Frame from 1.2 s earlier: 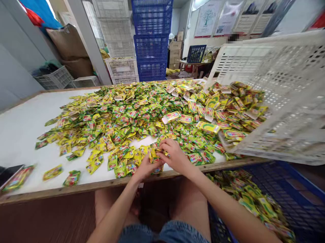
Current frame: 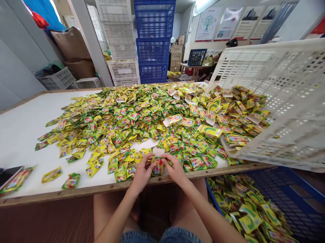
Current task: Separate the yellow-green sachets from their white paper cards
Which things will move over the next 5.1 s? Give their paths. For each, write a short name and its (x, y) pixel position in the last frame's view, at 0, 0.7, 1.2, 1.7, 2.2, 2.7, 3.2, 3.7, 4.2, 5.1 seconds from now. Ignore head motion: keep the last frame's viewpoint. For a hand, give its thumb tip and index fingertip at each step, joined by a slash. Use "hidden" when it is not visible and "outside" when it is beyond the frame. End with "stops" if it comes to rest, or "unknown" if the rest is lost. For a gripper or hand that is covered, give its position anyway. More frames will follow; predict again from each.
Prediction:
yellow-green carton with white flap: (157, 165) (156, 166) (156, 168) (221, 170) hidden hidden hidden hidden hidden hidden
yellow-green carton with white flap: (173, 120) (173, 120) (173, 120) (173, 120) (173, 120) (171, 122) (134, 160) (137, 164) (138, 163) (146, 165)
bunch of yellow-green sachets: hidden hidden hidden hidden hidden hidden hidden (178, 164) (167, 161) (162, 156)
left hand: (156, 164)/(155, 155) (156, 161)/(155, 158) (155, 160)/(157, 159) (151, 164)/(151, 160) (149, 163)/(150, 160) (150, 163)/(148, 154) (142, 160)/(140, 153) (144, 161)/(144, 157) (145, 162)/(144, 155) (155, 169)/(155, 161)
right hand: (164, 160)/(160, 158) (161, 161)/(158, 159) (162, 161)/(159, 160) (227, 164)/(220, 160) (179, 127)/(176, 118) (171, 129)/(177, 122) (167, 153)/(166, 151) (177, 164)/(178, 161) (164, 161)/(168, 155) (162, 152)/(163, 151)

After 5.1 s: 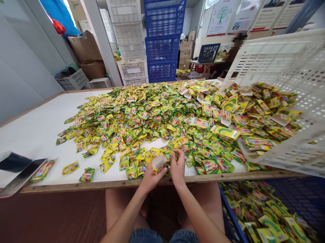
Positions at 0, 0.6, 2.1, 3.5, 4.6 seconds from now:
yellow-green carton with white flap: (159, 165) (158, 167) (166, 166) (158, 170) (195, 165)
bunch of yellow-green sachets: (174, 157) (164, 153) (166, 156) hidden hidden
left hand: (167, 169)/(166, 161) (167, 168)/(166, 165) (175, 168)/(173, 161) (155, 167)/(156, 163) (159, 169)/(158, 159)
right hand: (174, 153)/(174, 152) (168, 155)/(165, 152) (167, 158)/(169, 155) (161, 166)/(158, 163) (202, 169)/(192, 162)

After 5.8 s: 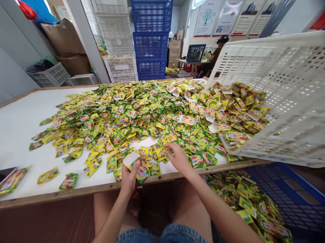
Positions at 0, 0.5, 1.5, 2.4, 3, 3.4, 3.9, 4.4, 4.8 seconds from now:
yellow-green carton with white flap: (136, 166) (137, 168) (137, 168) (149, 169) (149, 167) (155, 168) (156, 166) (158, 161) (156, 164)
bunch of yellow-green sachets: hidden (159, 154) (156, 149) (163, 153) (171, 149) (157, 164) (156, 159) hidden hidden
left hand: (140, 162)/(140, 155) (140, 163)/(138, 158) (140, 164)/(138, 158) (152, 163)/(154, 156) (156, 164)/(155, 160) (166, 171)/(165, 168) (167, 166)/(165, 163) (164, 162)/(161, 154) (155, 162)/(153, 157)
right hand: (164, 151)/(163, 148) (157, 155)/(163, 152) (157, 151)/(159, 145) (166, 158)/(167, 153) (167, 154)/(166, 147) (163, 164)/(157, 164) (159, 158)/(157, 160) (163, 161)/(165, 154) (162, 159)/(158, 157)

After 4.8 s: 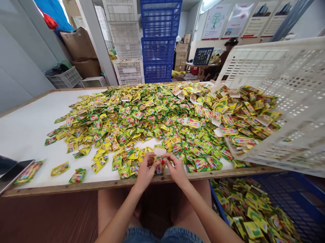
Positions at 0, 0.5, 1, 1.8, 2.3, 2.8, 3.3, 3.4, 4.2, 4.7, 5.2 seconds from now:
yellow-green carton with white flap: (244, 141) (244, 141) (244, 141) (244, 141) (244, 141) (147, 159) (149, 158) (149, 157) (152, 161) stops
left hand: (159, 162)/(157, 157) (157, 163)/(158, 158) (159, 159)/(161, 158) (157, 165)/(158, 162) (157, 166)/(158, 162) (154, 167)/(143, 153) (155, 153)/(153, 149) (152, 150)/(151, 147) (160, 161)/(158, 155) stops
right hand: (166, 159)/(162, 157) (165, 160)/(161, 156) (165, 158)/(162, 156) (246, 172)/(245, 169) (211, 135)/(212, 137) (151, 182)/(146, 166) (158, 158)/(157, 147) (162, 155)/(160, 148) (167, 148)/(170, 147) (166, 149)/(166, 142) (163, 147)/(163, 142)

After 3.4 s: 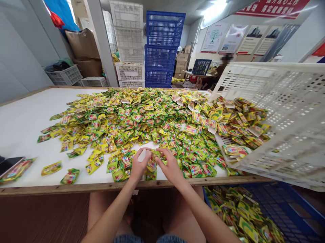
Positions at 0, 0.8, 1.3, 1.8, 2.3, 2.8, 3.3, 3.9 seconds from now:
yellow-green carton with white flap: (147, 160) (150, 164) (148, 164) (149, 165) (149, 164) (152, 166) (151, 166) (154, 164)
bunch of yellow-green sachets: hidden (163, 152) (162, 150) (161, 153) (160, 154) (156, 154) (151, 158) hidden
left hand: (149, 153)/(149, 150) (157, 165)/(155, 159) (155, 163)/(155, 157) (155, 165)/(153, 157) (156, 166)/(155, 157) (160, 165)/(158, 165) (159, 167)/(158, 164) (160, 167)/(159, 160)
right hand: (159, 158)/(157, 151) (164, 152)/(167, 151) (162, 153)/(163, 146) (160, 151)/(161, 146) (160, 152)/(161, 149) (156, 154)/(155, 150) (151, 159)/(150, 157) (156, 165)/(154, 165)

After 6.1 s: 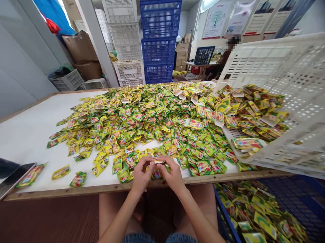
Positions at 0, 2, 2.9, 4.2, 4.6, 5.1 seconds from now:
yellow-green carton with white flap: (249, 143) (251, 144) (141, 175) (157, 179) (159, 175) (161, 173)
bunch of yellow-green sachets: hidden hidden (170, 164) (169, 158) (166, 158) (162, 162)
left hand: (154, 164)/(155, 162) (156, 170)/(158, 166) (143, 165)/(145, 160) (162, 171)/(161, 165) (169, 172)/(166, 168) (171, 170)/(170, 166)
right hand: (160, 164)/(157, 162) (229, 145)/(231, 141) (170, 164)/(172, 158) (167, 161)/(168, 154) (170, 157)/(167, 155) (169, 160)/(163, 158)

